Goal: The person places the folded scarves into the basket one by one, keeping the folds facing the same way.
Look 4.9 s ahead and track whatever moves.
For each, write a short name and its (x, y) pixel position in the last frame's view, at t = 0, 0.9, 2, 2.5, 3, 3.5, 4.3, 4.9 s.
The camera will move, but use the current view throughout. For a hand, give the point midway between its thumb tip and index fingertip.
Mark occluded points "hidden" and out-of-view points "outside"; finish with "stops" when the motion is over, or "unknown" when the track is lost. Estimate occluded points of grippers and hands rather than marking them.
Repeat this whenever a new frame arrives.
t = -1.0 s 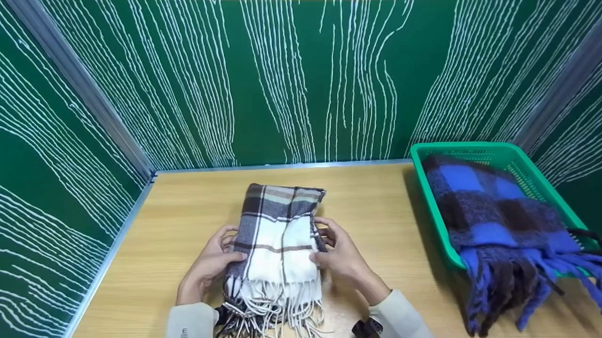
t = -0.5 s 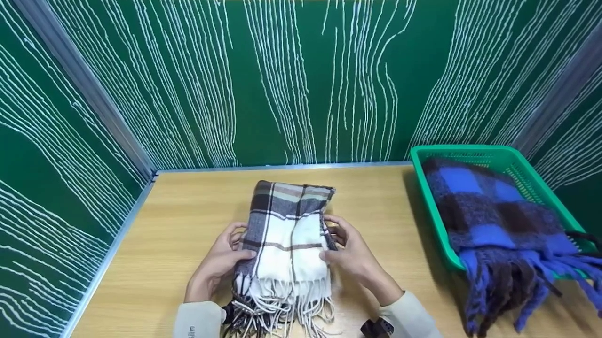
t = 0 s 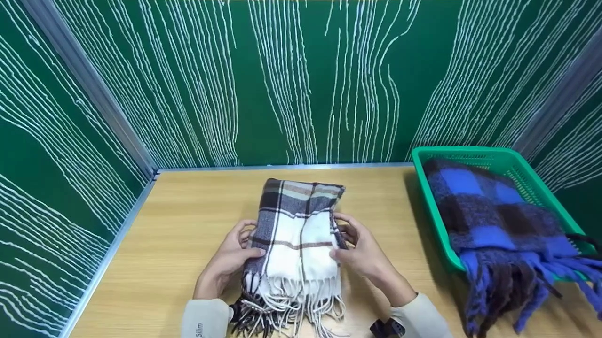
folded white and brown plaid scarf: (297, 242) (317, 238) (338, 240) (348, 239) (358, 237) (370, 230) (399, 220) (426, 213)
left hand: (275, 236) (293, 231) (312, 234) (322, 233) (330, 230) (341, 225) (366, 215) (389, 209)
right hand: (344, 231) (366, 225) (385, 223) (395, 219) (404, 215) (420, 205) (455, 195) (493, 186)

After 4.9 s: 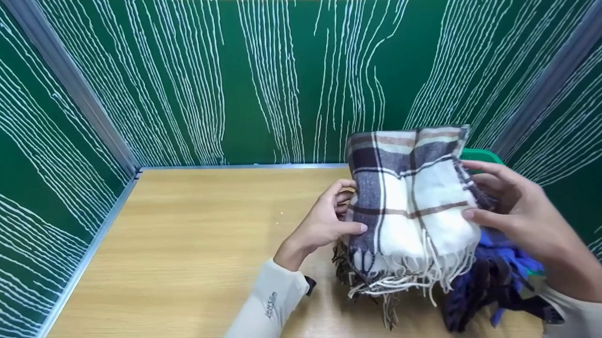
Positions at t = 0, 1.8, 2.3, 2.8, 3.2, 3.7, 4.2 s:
folded white and brown plaid scarf: (410, 210) (495, 200) (512, 198) (497, 202) (490, 207) (487, 210) hidden
left hand: (375, 207) (452, 199) (470, 197) (468, 201) (470, 209) (474, 206) unknown

